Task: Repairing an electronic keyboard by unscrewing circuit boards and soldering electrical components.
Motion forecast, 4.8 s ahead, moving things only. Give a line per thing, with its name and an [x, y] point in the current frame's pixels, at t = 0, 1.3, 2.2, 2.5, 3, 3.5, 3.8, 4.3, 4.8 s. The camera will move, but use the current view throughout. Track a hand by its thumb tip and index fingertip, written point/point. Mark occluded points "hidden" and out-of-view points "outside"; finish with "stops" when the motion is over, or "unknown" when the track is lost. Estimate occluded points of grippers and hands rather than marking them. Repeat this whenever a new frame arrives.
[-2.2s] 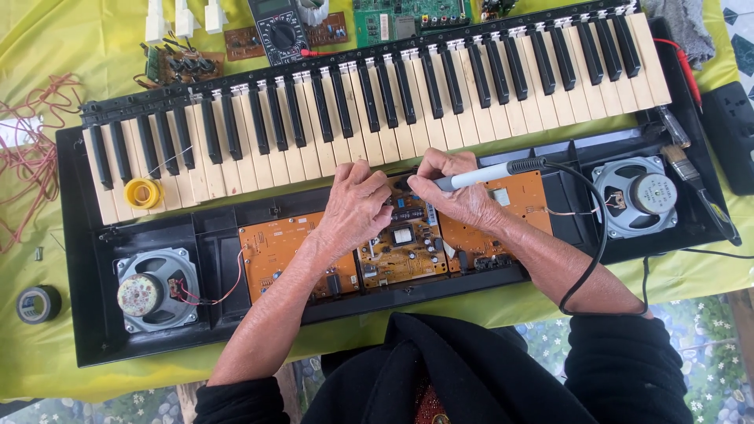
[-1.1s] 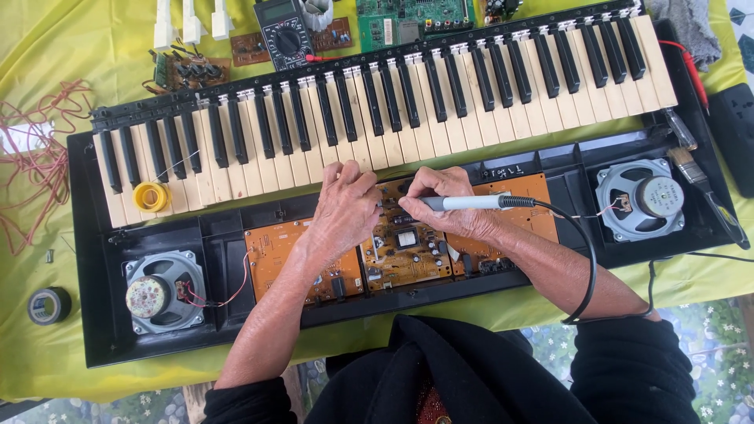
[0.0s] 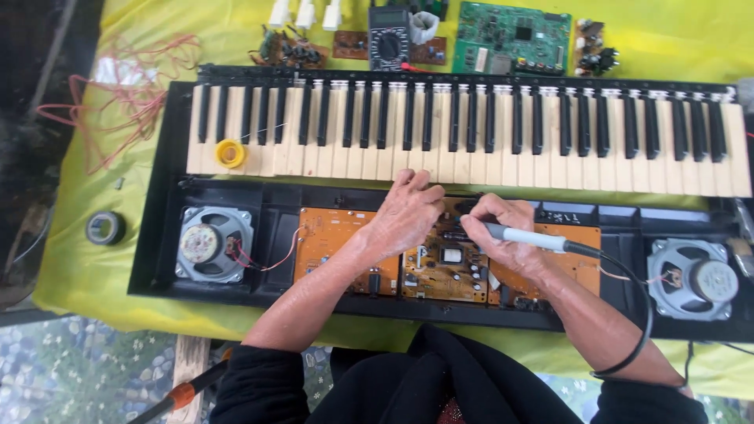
grey corded soldering iron: [521, 237] [536, 228] [534, 231] [530, 231] [531, 228] [524, 233] [524, 231] [530, 231] [528, 226]
left hand: [432, 215]/[430, 214] [441, 225]/[435, 215] [455, 225]/[443, 218] [455, 224]/[444, 218] [455, 227]/[443, 218] [449, 230]/[439, 218] [449, 226]/[443, 216] stops
right hand: [464, 214]/[472, 225] [480, 207]/[486, 221] [475, 208]/[483, 222] [475, 208]/[483, 221] [473, 208]/[484, 221] [478, 208]/[489, 221] stops

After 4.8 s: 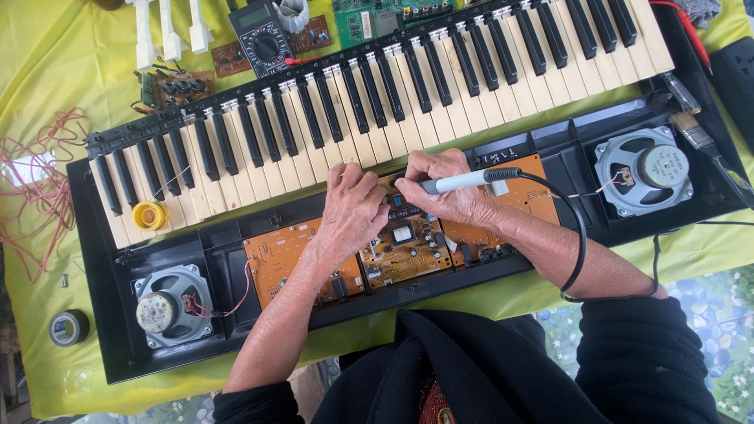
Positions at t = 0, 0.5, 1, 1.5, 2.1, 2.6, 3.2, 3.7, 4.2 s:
right hand: [399, 179]/[411, 189] [406, 177]/[420, 188] [408, 181]/[424, 185] [406, 178]/[425, 184] [412, 178]/[426, 183] [414, 179]/[425, 182] [411, 182]/[428, 188] [409, 183]/[424, 187] [407, 184]/[419, 191]

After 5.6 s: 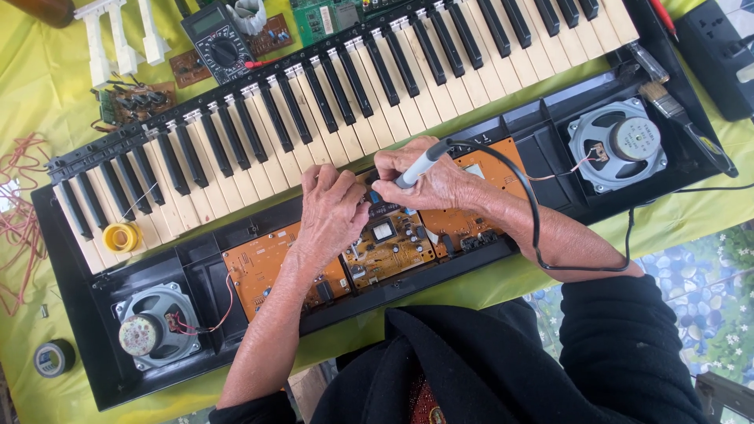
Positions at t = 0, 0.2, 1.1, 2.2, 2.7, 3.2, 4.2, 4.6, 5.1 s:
grey corded soldering iron: [413, 172] [426, 165] [426, 165] [425, 126] [405, 143] [403, 148] [464, 225] [471, 211] [465, 216]
right hand: [376, 182]/[396, 185] [373, 182]/[394, 187] [374, 189]/[387, 191] [380, 164]/[382, 151] [366, 174]/[370, 163] [366, 180]/[371, 164] [425, 213]/[419, 206] [428, 207]/[425, 194] [422, 198]/[416, 198]

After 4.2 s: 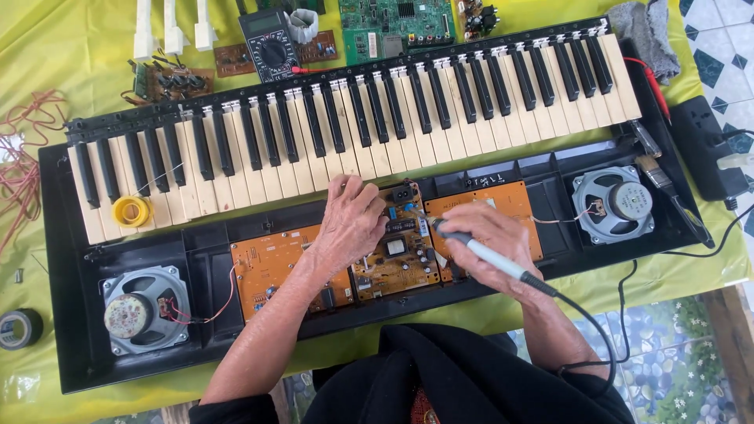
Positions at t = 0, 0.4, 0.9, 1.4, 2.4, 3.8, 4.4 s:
grey corded soldering iron: [485, 253] [496, 241] [489, 245] [477, 262] [468, 268] [451, 280] [455, 280]
right hand: [450, 237]/[445, 229] [455, 231]/[454, 219] [452, 222]/[444, 221] [443, 234]/[437, 235] [432, 255]/[433, 247] [414, 257]/[413, 248] [418, 259]/[416, 253]

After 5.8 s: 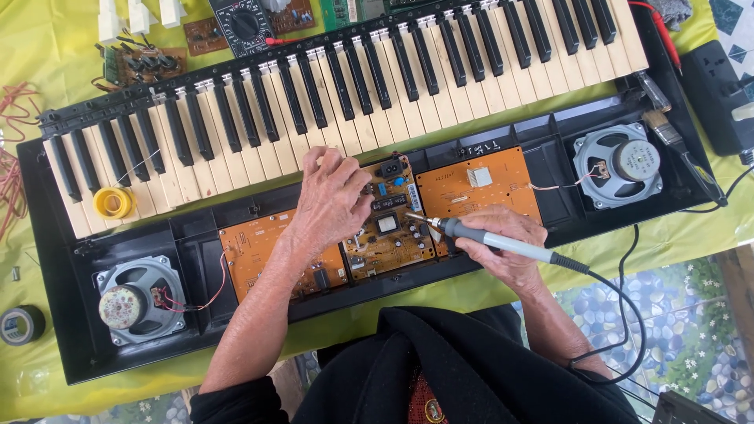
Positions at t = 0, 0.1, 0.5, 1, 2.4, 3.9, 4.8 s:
grey corded soldering iron: [500, 241] [495, 244] [505, 226] [499, 218] [479, 214] [517, 217] [502, 224]
left hand: [368, 196]/[363, 185] [375, 200]/[371, 188] [392, 232]/[385, 212] [393, 229]/[381, 216] [385, 235]/[380, 219] [387, 233]/[381, 215] [401, 240]/[384, 214]
right hand: [455, 235]/[465, 222] [453, 238]/[460, 225] [463, 219]/[470, 213] [456, 217]/[465, 208] [437, 213]/[445, 201] [481, 209]/[481, 208] [461, 220]/[466, 215]

